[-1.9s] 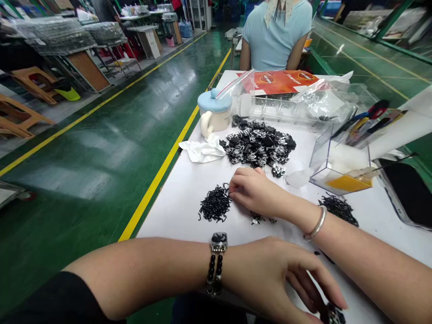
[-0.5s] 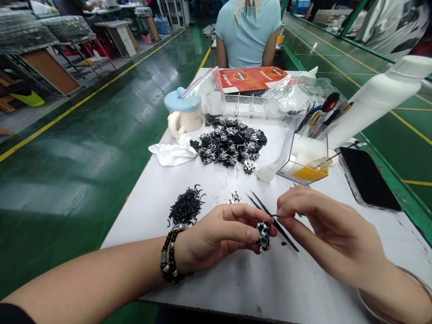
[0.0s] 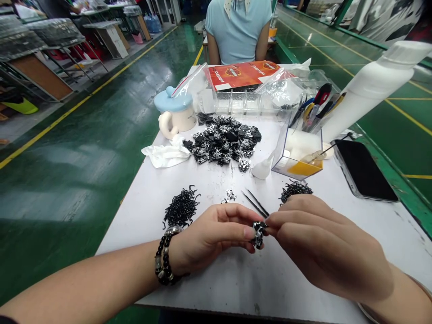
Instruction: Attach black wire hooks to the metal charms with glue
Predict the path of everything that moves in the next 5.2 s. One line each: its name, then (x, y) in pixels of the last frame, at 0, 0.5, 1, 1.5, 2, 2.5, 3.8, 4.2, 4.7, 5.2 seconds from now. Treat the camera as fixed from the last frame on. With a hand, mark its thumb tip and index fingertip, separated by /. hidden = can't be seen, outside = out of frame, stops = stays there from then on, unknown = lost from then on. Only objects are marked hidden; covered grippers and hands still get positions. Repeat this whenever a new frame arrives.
black and silver metal charm: (259, 235) (261, 243) (264, 253) (265, 257) (264, 256) (265, 255) (267, 251) (265, 249) (260, 232) (259, 231)
small black wire hook: (264, 225) (267, 235) hidden hidden hidden hidden hidden hidden hidden hidden
small black wire hook: hidden hidden hidden hidden hidden hidden hidden hidden (308, 211) (323, 201)
left hand: (259, 236)/(264, 224) (259, 244)/(266, 231) (260, 264)/(267, 241) (261, 268)/(268, 248) (261, 265)/(263, 248) (261, 263)/(263, 244) (262, 254)/(262, 243) (261, 245)/(272, 236) (256, 228)/(266, 222) (256, 229)/(266, 223)
right hand: (283, 238)/(274, 245) (277, 237)/(281, 235) (270, 253)/(262, 241) (270, 259)/(269, 247) (270, 252)/(263, 247) (268, 252)/(263, 248) (272, 233)/(267, 245) (286, 223)/(264, 213) (312, 211)/(309, 212) (327, 208)/(326, 208)

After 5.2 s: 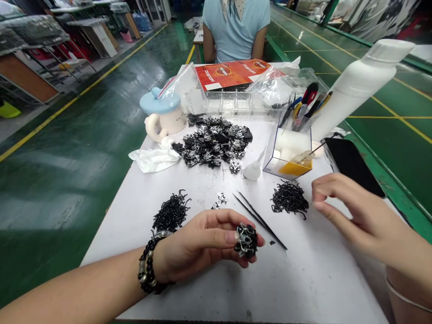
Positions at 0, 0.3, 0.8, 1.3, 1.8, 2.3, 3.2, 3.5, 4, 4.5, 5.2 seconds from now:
black and silver metal charm: (246, 240) (244, 233) (244, 229) (241, 227) (241, 226) (240, 225) (244, 232) (246, 235) (243, 229) (242, 229) (246, 234)
small black wire hook: (313, 202) (299, 213) (267, 243) (253, 228) (251, 225) hidden hidden hidden hidden hidden hidden
left hand: (242, 239)/(254, 230) (240, 231)/(250, 224) (240, 230)/(252, 223) (239, 232)/(242, 219) (242, 231)/(242, 219) (240, 228)/(240, 216) (244, 238)/(244, 224) (246, 238)/(248, 226) (243, 233)/(244, 222) (243, 232)/(243, 221) (243, 238)/(243, 220)
right hand: (316, 209)/(315, 210) (304, 228)/(302, 216) (273, 243)/(282, 240) (251, 230)/(259, 231) (253, 226)/(260, 228) (254, 228)/(252, 228) (263, 232)/(257, 238) (267, 238)/(259, 240) (261, 238)/(254, 235) (259, 241)/(253, 243) (257, 241)/(248, 222)

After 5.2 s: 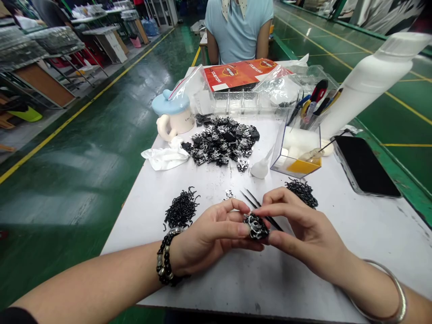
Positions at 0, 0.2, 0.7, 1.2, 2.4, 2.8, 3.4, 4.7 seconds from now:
black and silver metal charm: (256, 227) (262, 230) (255, 242) (255, 239) (254, 237) (252, 239) (252, 233) (248, 231)
small white glue bottle: (261, 167) (261, 167) (261, 167) (261, 167) (261, 167) (261, 167) (261, 167) (300, 167)
left hand: (253, 230)/(252, 214) (254, 240)/(258, 211) (246, 245)/(263, 235) (247, 246)/(258, 239) (262, 255)/(254, 240) (261, 250)/(250, 237) (259, 236)/(248, 228) (248, 231)/(243, 228)
right hand: (266, 234)/(257, 215) (270, 234)/(260, 220) (259, 240)/(256, 237) (253, 250)/(245, 229) (260, 237)/(266, 244) (256, 235)/(265, 245) (252, 245)/(251, 225) (304, 161)/(307, 175)

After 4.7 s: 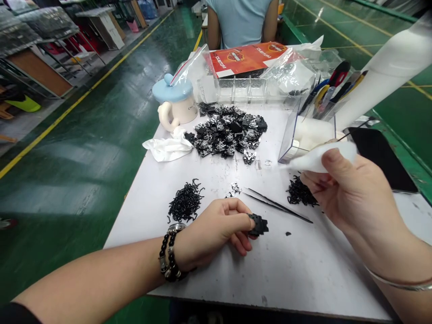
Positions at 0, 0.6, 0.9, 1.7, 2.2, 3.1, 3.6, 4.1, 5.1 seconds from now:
small white glue bottle: (321, 157) (325, 198) (323, 198) (325, 199) (324, 216) (270, 162) stops
thin black applicator stick: (334, 140) (334, 140) (334, 140) (334, 140) (334, 140) (334, 140) (350, 132) (298, 193) hidden
right hand: (326, 150)/(325, 166) (317, 200)/(324, 207) (315, 200)/(318, 208) (317, 199)/(320, 204) (313, 224)/(316, 222) (270, 172)/(283, 164) (365, 128)/(359, 108) (316, 190)/(339, 166) unknown

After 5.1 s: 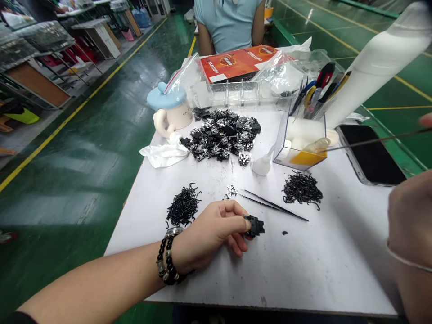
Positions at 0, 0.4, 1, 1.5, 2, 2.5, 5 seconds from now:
thin black applicator stick: hidden hidden (286, 201) (283, 207) (299, 192) (280, 198) (326, 141)
left hand: (253, 226)/(247, 222) (252, 227)/(246, 223) (251, 227)/(246, 223) (253, 227)/(248, 223) (252, 228)/(248, 223) (253, 228)/(248, 223) (251, 239)/(251, 230)

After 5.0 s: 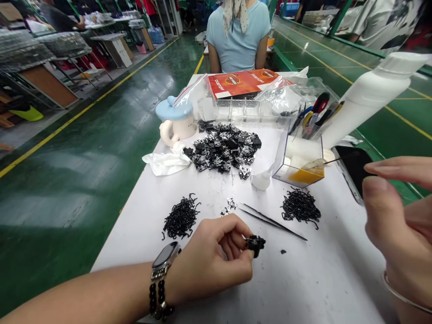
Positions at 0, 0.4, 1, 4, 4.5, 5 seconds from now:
black and silver metal charm: (254, 244) (254, 248) (260, 250) stops
left hand: (251, 257)/(251, 247) (248, 258)/(254, 250) (247, 257)/(261, 249) (249, 260)/(256, 256) (247, 258)/(258, 253) (244, 253)/(258, 252)

